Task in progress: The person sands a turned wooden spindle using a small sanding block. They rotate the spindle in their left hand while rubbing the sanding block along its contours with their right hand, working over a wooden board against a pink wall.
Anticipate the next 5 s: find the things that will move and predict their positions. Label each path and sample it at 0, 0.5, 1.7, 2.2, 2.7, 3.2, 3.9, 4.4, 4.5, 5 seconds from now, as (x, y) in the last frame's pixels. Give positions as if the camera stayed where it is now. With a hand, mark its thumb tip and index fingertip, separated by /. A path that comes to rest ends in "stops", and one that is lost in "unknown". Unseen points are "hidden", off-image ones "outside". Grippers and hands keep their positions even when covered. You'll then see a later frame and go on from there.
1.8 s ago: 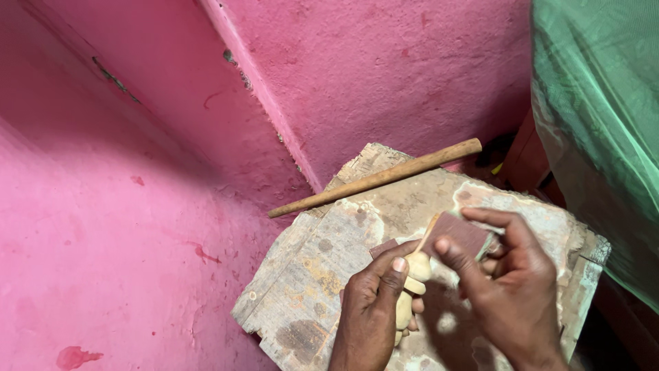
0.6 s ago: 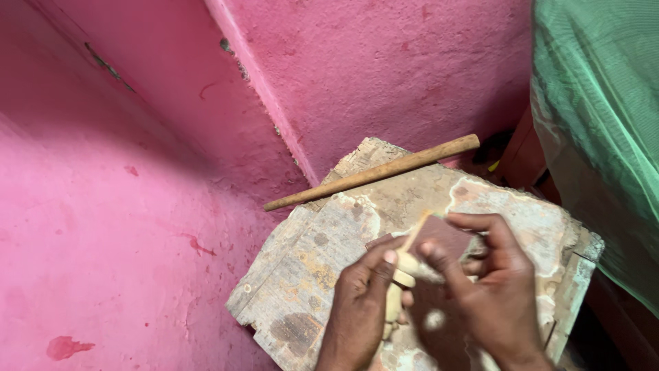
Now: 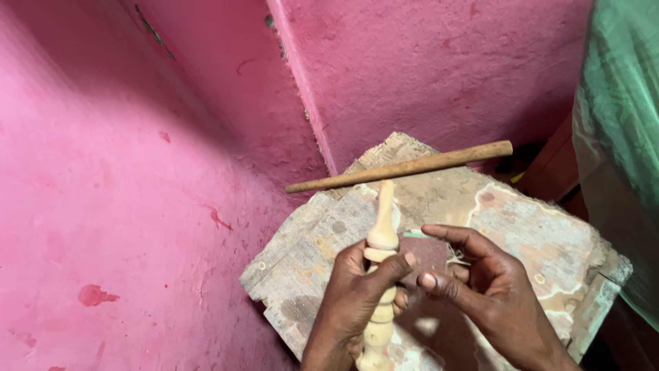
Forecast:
turned wooden spindle: (381, 309) (348, 299) (353, 269) (354, 264) (352, 260) (353, 259) (365, 259) (377, 284) (384, 286) (388, 298)
green-backed brown sandpaper piece: (423, 261) (384, 241) (384, 241) (389, 243) (393, 235) (390, 232) (391, 233) (402, 261) (409, 267) (433, 284)
left hand: (411, 255)/(405, 250) (377, 240)/(369, 238) (380, 259)/(361, 251) (378, 253)/(360, 247) (375, 249)/(358, 245) (376, 249)/(359, 243) (394, 267)/(370, 239) (418, 292)/(390, 251) (424, 291)/(399, 253) (437, 306)/(426, 269)
right hand: (433, 283)/(428, 236) (502, 229)/(492, 222) (381, 266)/(380, 238) (390, 254)/(400, 230) (381, 274)/(395, 255) (382, 264)/(397, 239) (411, 237)/(410, 239) (426, 268)/(422, 264) (431, 270)/(427, 266) (450, 288)/(433, 256)

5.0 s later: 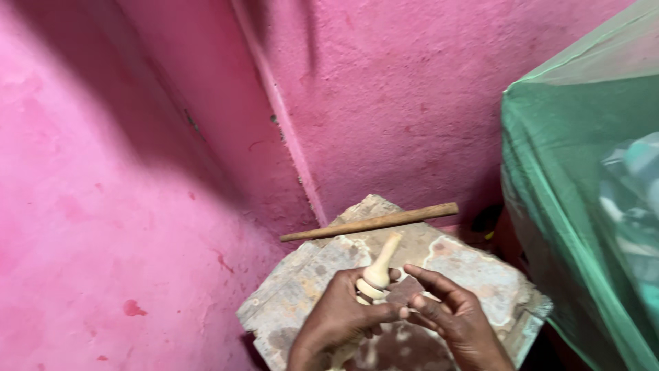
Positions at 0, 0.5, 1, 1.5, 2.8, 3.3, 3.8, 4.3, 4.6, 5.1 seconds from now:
turned wooden spindle: (364, 299) (361, 312) (389, 292) (381, 287) (397, 279) (396, 283) (396, 280) (387, 281) (394, 280) (394, 281)
green-backed brown sandpaper piece: (405, 293) (410, 293) (444, 295) (434, 290) (443, 295) (446, 302) (442, 294) (442, 290) (441, 289) (449, 280)
left hand: (405, 312)/(400, 279) (409, 280)/(404, 272) (438, 287)/(429, 281) (439, 263)/(429, 270) (447, 286)/(443, 276) (444, 287)/(442, 272) (444, 283)/(443, 268) (447, 274)/(440, 268) (445, 285)/(444, 272) (449, 280)/(446, 269)
right hand: (417, 299)/(407, 270) (423, 312)/(416, 275) (445, 287)/(439, 270) (444, 288)/(435, 270) (451, 294)/(448, 277) (455, 284)/(444, 274) (457, 282)/(443, 269) (450, 286)/(448, 275) (455, 283)/(442, 271) (461, 284)/(464, 256)

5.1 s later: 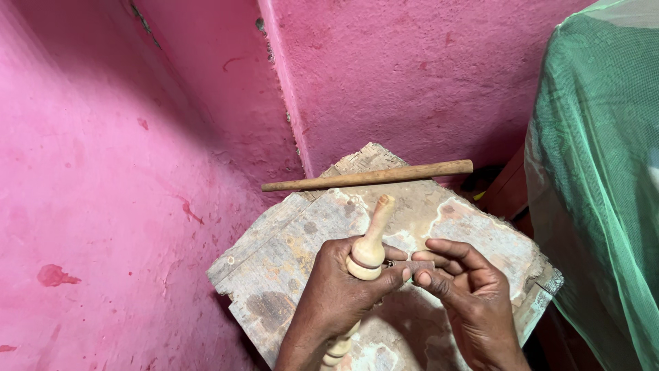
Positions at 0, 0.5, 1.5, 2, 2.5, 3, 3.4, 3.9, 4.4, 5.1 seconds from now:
turned wooden spindle: (358, 278) (363, 278) (366, 283) (366, 285) (356, 300) (319, 289) (333, 299) (334, 310) (331, 315) (328, 321)
green-backed brown sandpaper piece: (414, 271) (412, 263) (423, 260) (424, 260) (441, 254) (437, 254) (425, 259) (409, 258) (394, 258) (400, 267)
left hand: (409, 271)/(408, 260) (408, 277)/(409, 257) (421, 271)/(419, 256) (420, 270)/(416, 261) (397, 257)/(365, 244) (315, 216)/(326, 213) (351, 231)/(372, 224) (359, 240)/(384, 224) (364, 242)/(393, 235) (358, 244)/(385, 236)
right hand: (427, 274)/(430, 246) (428, 265)/(414, 250) (437, 260)/(415, 250) (433, 258)/(413, 255) (456, 252)/(433, 236) (450, 253)/(439, 236) (438, 256)/(427, 246) (415, 269)/(416, 247) (405, 278)/(408, 256) (410, 282)/(411, 260)

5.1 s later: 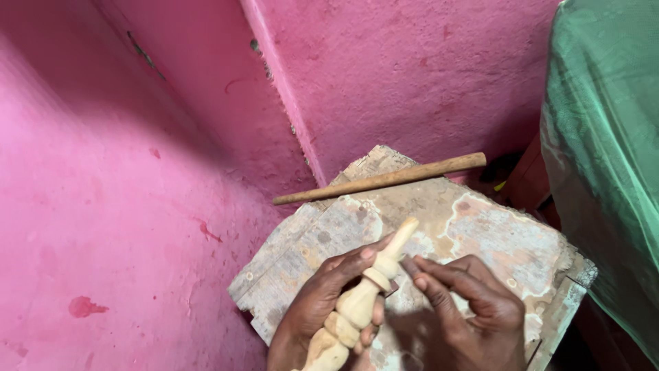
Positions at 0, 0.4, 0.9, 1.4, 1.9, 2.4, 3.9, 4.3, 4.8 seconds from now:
turned wooden spindle: (342, 328) (337, 330) (335, 336) (320, 327) (343, 328) (392, 351) (340, 260) (358, 264) (369, 270)
green-backed brown sandpaper piece: (411, 268) (391, 272) (415, 255) (389, 270) (412, 248) (441, 244) (461, 227) (445, 240) (451, 238)
left hand: (365, 249)/(393, 238) (364, 260)/(394, 257) (374, 274)/(402, 267) (348, 260)/(377, 255) (369, 268)/(391, 277) (427, 290)/(443, 319) (395, 252)/(385, 221) (418, 260)/(410, 229) (428, 273)/(418, 241)
right hand: (423, 282)/(422, 260) (406, 287)/(408, 259) (420, 267)/(424, 253) (399, 284)/(399, 266) (419, 261)/(420, 245) (453, 246)/(445, 238) (470, 242)/(473, 225) (456, 252)/(460, 233) (457, 252)/(461, 236)

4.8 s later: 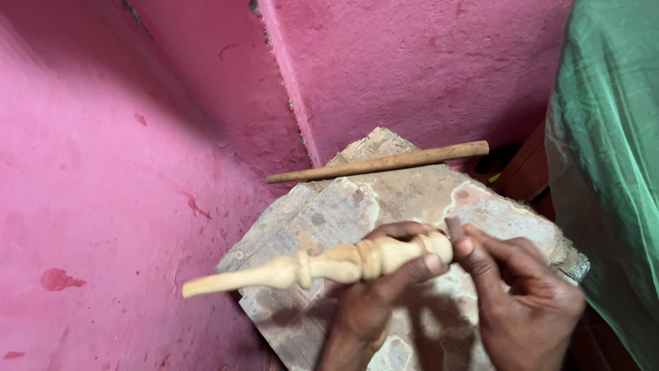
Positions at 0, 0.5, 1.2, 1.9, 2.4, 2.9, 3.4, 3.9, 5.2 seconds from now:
turned wooden spindle: (367, 260) (355, 262) (347, 251) (340, 253) (342, 260) (350, 255) (336, 254) (340, 252) (343, 256)
green-backed brown sandpaper piece: (455, 231) (455, 228) (442, 231) (432, 234) (436, 239) (460, 222) (432, 240) (454, 227) (445, 233)
left hand: (429, 266)/(419, 232) (418, 260)/(410, 229) (403, 251)/(394, 220) (395, 246)/(385, 220) (400, 249)/(391, 224) (410, 250)/(400, 223) (398, 241)/(390, 215) (399, 245)/(392, 218) (403, 250)/(391, 221)
right hand: (461, 246)/(466, 230) (457, 245)/(465, 223) (446, 253)/(449, 234) (438, 257)/(440, 247) (446, 257)/(460, 237) (454, 248)/(463, 228) (440, 251)/(447, 229) (434, 264)/(440, 239) (450, 235)/(463, 211)

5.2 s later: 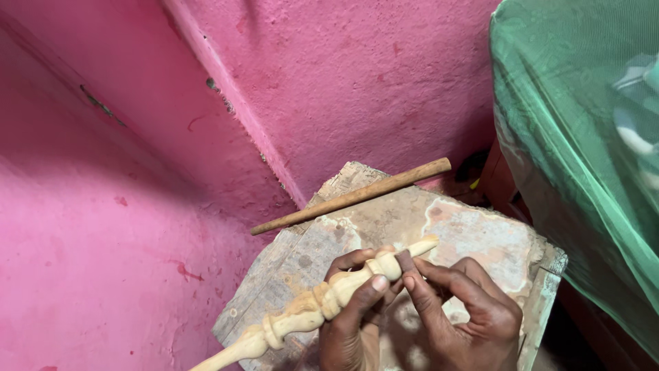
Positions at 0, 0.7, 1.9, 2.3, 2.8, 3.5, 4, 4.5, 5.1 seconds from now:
green-backed brown sandpaper piece: (406, 262) (401, 259) (411, 253) (423, 251) (397, 266) (413, 250) (414, 259) (420, 243) (394, 263)
left hand: (378, 282)/(365, 255) (368, 278)/(359, 257) (385, 284)/(376, 262) (384, 281)/(375, 262) (361, 273)/(360, 256) (376, 276)/(373, 258) (378, 275)/(369, 254) (389, 281)/(374, 253) (362, 271)/(356, 255)
right hand: (411, 263)/(417, 239) (412, 287)/(416, 267) (412, 275)/(414, 255) (415, 265)/(425, 243) (394, 316)/(394, 277) (414, 272)/(422, 253) (419, 274)/(425, 255) (418, 271)/(425, 251) (381, 305)/(390, 273)

